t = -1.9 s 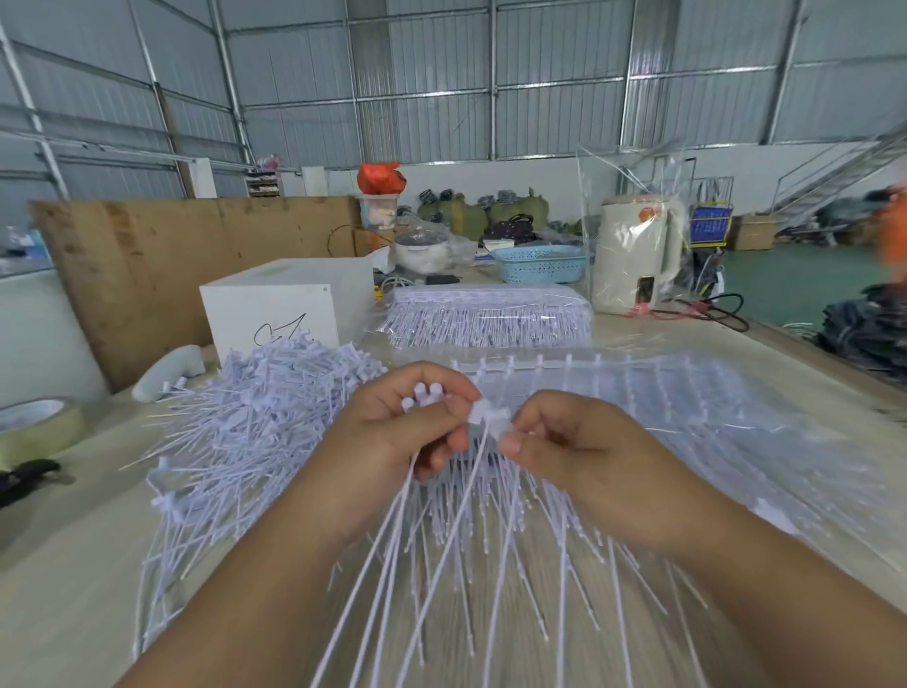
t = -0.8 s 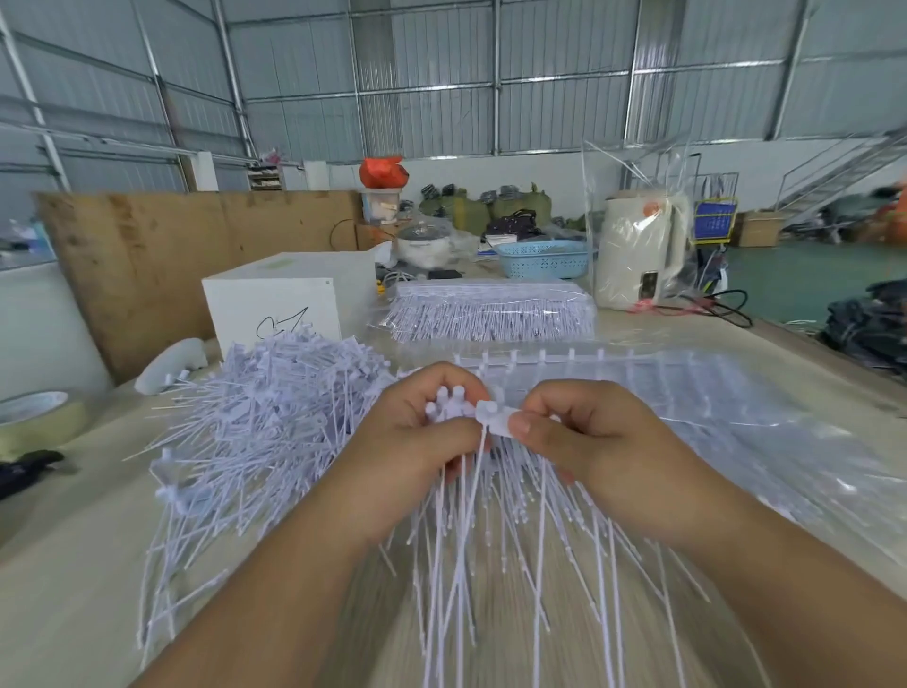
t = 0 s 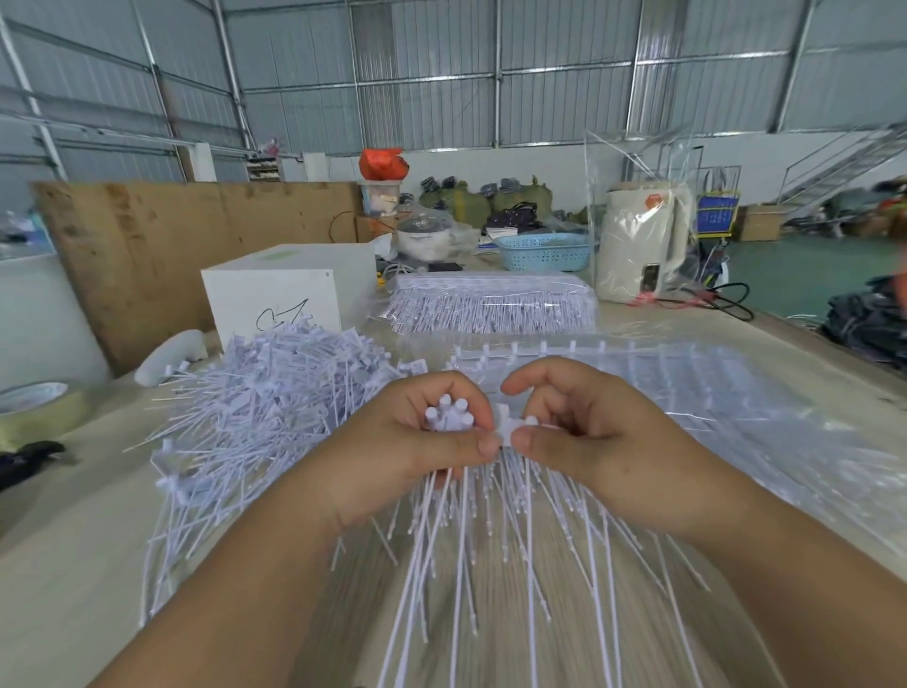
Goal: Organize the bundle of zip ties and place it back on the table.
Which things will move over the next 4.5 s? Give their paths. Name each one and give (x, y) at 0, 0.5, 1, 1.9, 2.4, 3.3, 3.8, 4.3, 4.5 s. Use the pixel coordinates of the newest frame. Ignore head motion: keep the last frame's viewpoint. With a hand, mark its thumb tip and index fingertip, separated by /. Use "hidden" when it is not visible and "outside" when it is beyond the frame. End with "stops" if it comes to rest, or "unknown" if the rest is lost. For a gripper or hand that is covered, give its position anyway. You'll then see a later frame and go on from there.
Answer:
bundle of white zip ties: (461, 423) (455, 466) (448, 464) (462, 458) (478, 435) (475, 431) (486, 444) (476, 454) (467, 452)
left hand: (505, 450)/(499, 438) (500, 435)/(483, 436) (489, 433)/(468, 429) (500, 412)/(447, 419) (516, 468)/(489, 440) (512, 459)/(520, 437) (486, 464)/(525, 426) (503, 429)/(503, 422) (490, 413)/(480, 407)
right hand: (515, 439)/(501, 404) (503, 428)/(558, 459) (504, 417)/(549, 451) (499, 390)/(552, 435) (505, 420)/(517, 412) (504, 426)/(512, 412) (498, 426)/(517, 404) (506, 413)/(527, 433) (516, 407)/(557, 435)

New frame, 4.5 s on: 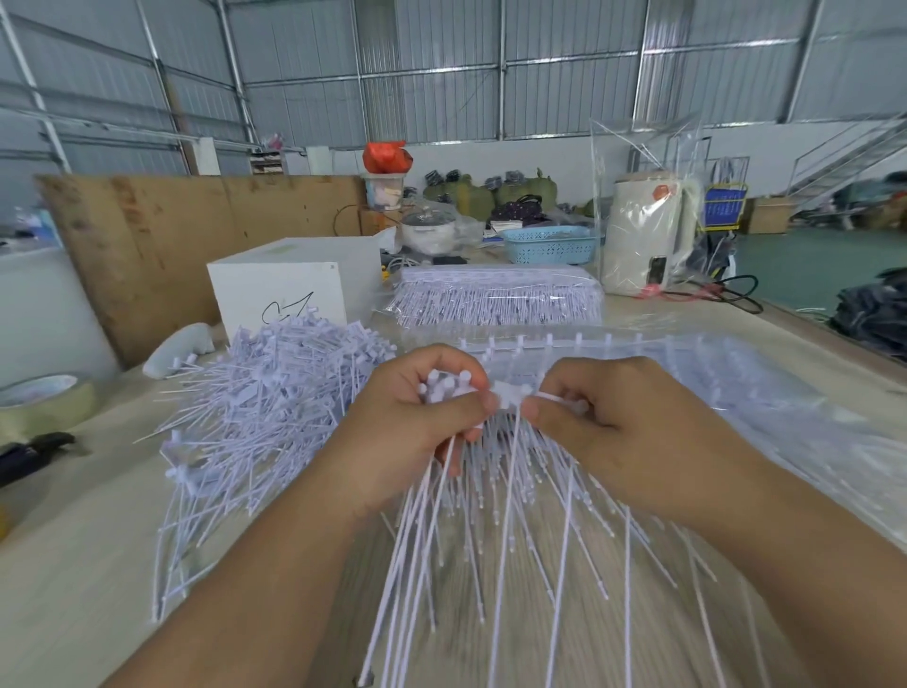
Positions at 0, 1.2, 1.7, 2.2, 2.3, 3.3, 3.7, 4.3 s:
bundle of white zip ties: (475, 443) (482, 413) (479, 412) (473, 405) (473, 404) (482, 454) (474, 432) (474, 406)
left hand: (498, 404)/(488, 397) (507, 440)/(523, 409) (520, 445)/(522, 410) (511, 431)/(495, 413) (511, 427)/(492, 411) (497, 495)/(521, 476) (505, 471)/(514, 453) (530, 448)/(491, 418)
right hand: (524, 397)/(565, 425) (504, 406)/(530, 433) (504, 416)/(543, 429) (504, 432)/(535, 454) (501, 428)/(535, 455) (482, 505)/(494, 455) (497, 459)/(542, 466) (500, 425)/(540, 439)

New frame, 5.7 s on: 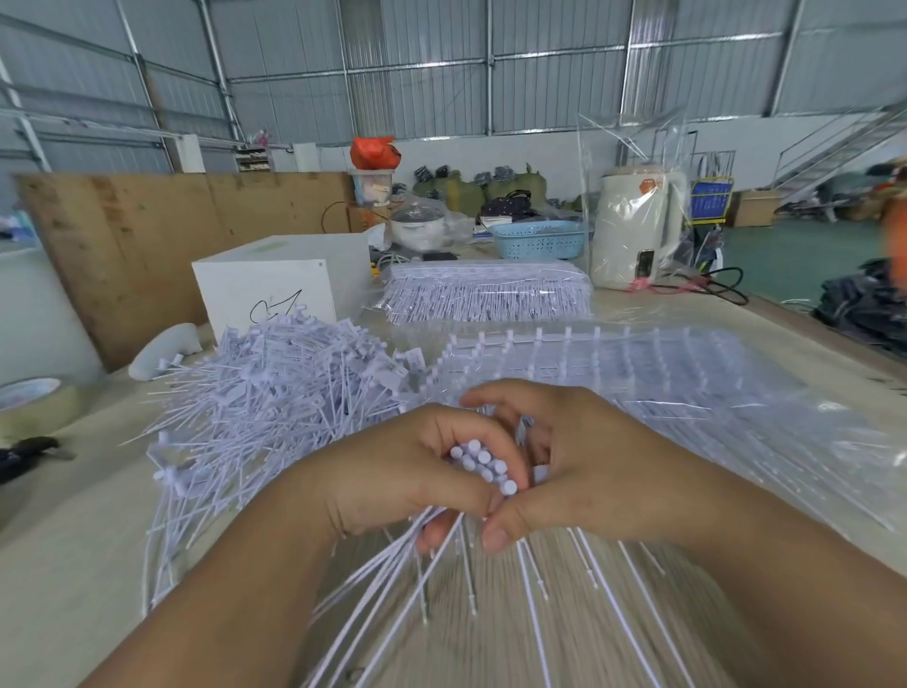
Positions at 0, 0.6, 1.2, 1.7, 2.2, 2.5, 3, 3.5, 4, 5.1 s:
bundle of white zip ties: (482, 468) (450, 384) (477, 426) (465, 416) (463, 420) (467, 428) (434, 427) (460, 398) (481, 404) (481, 355)
left hand: (506, 504)/(536, 494) (494, 402)/(480, 397) (511, 467)/(518, 445) (518, 462)/(510, 437) (494, 372)/(490, 371) (489, 375)/(493, 378) (446, 350)/(449, 352) (513, 413)/(514, 403) (524, 444)/(519, 377) (522, 389)/(520, 420)
right hand: (481, 554)/(451, 414) (490, 406)/(515, 418) (492, 480)/(476, 361) (490, 449)/(499, 418) (494, 371)/(545, 402) (511, 361)/(539, 406) (540, 335)/(564, 376) (503, 387)/(494, 417) (498, 391)/(486, 385) (480, 439)/(481, 439)

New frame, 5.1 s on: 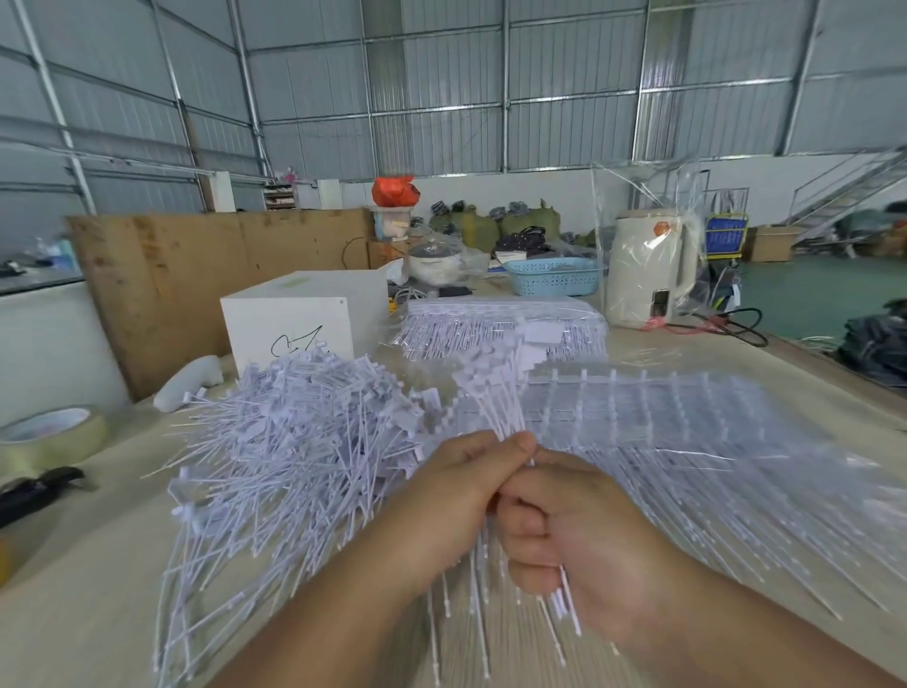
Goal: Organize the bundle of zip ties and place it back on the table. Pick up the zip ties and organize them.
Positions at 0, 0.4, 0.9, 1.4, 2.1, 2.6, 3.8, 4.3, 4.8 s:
bundle of white zip ties: (500, 404) (390, 390) (315, 378) hidden hidden hidden hidden hidden hidden
strip of white zip ties: hidden hidden hidden hidden hidden hidden (536, 536) (561, 565) (562, 572)
left hand: (541, 441)/(538, 470) (399, 383)/(411, 418) (352, 428)/(333, 391) (417, 412)/(409, 396) (460, 470)/(465, 452) (435, 466)/(452, 451) (512, 518)/(509, 525) (465, 453)/(503, 457) (505, 499)/(548, 487)
right hand: (497, 489)/(500, 491) (463, 519)/(454, 521) (484, 504)/(488, 514) (507, 522)/(544, 558) (507, 541)/(573, 569) (502, 532)/(540, 541) (557, 523)/(550, 536) (587, 550)/(574, 556) (592, 538)/(566, 537)

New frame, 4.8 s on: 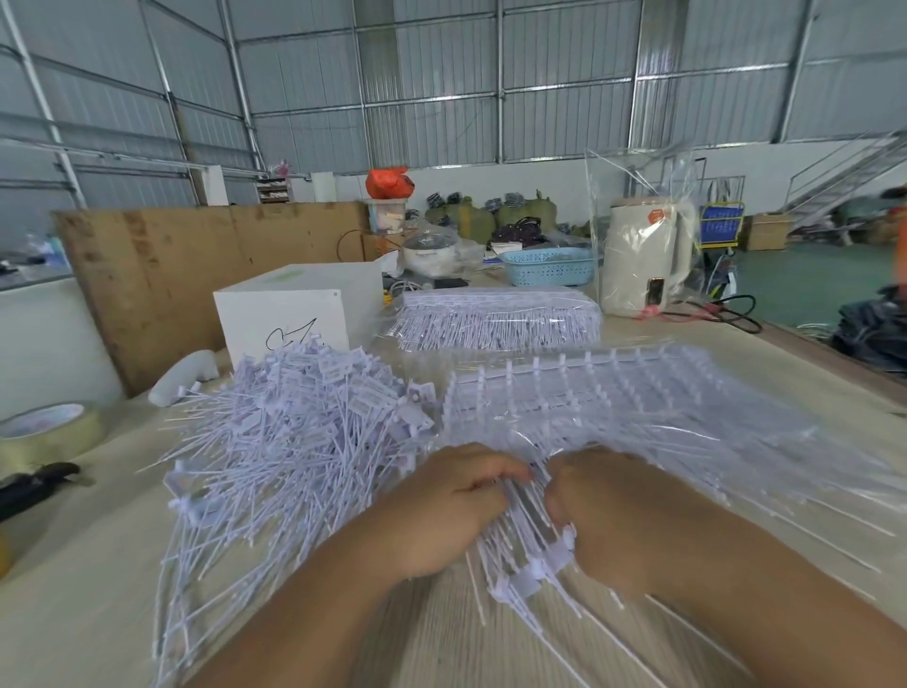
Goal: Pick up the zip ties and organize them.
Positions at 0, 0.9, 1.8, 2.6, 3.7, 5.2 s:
strip of white zip ties: (556, 556) (528, 467) (503, 438) (540, 432) (528, 430) (539, 434)
left hand: (499, 485)/(541, 472) (487, 478)/(523, 451) (467, 467)/(488, 454) (443, 422)/(430, 419) (464, 430)/(477, 430) (518, 455)/(430, 460)
right hand: (585, 522)/(559, 522) (549, 441)/(545, 448) (522, 431)/(521, 443) (522, 422)/(565, 446) (499, 426)/(522, 441) (511, 433)/(533, 463)

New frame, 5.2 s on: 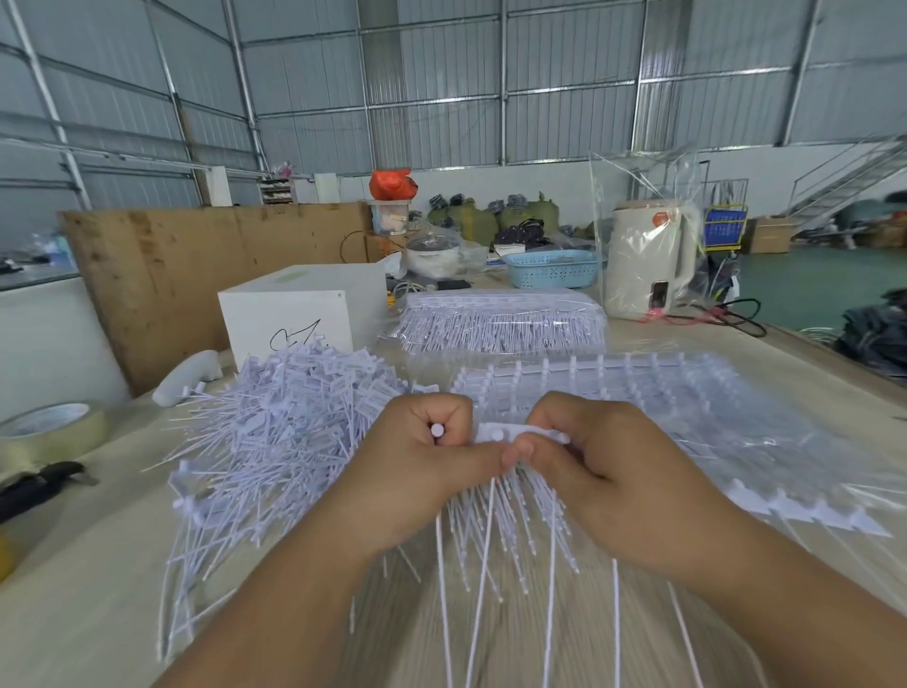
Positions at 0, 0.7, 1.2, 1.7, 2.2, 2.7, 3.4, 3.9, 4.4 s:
strip of white zip ties: (546, 437) (559, 386) (502, 453) (533, 464) (529, 432) (528, 446) (525, 455) (527, 426) (568, 390)
left hand: (524, 459)/(436, 463) (458, 391)/(402, 430) (526, 489)/(526, 459) (515, 519)/(501, 508) (515, 466)/(450, 457) (505, 473)/(494, 448) (486, 498)/(506, 475) (519, 443)/(489, 446) (478, 417)/(451, 417)
right hand: (517, 436)/(539, 466) (554, 384)/(570, 428) (504, 453)/(516, 471) (534, 478)/(501, 412) (508, 438)/(545, 469) (501, 457)/(506, 430) (508, 465)/(563, 488) (507, 432)/(556, 464) (564, 390)/(571, 396)

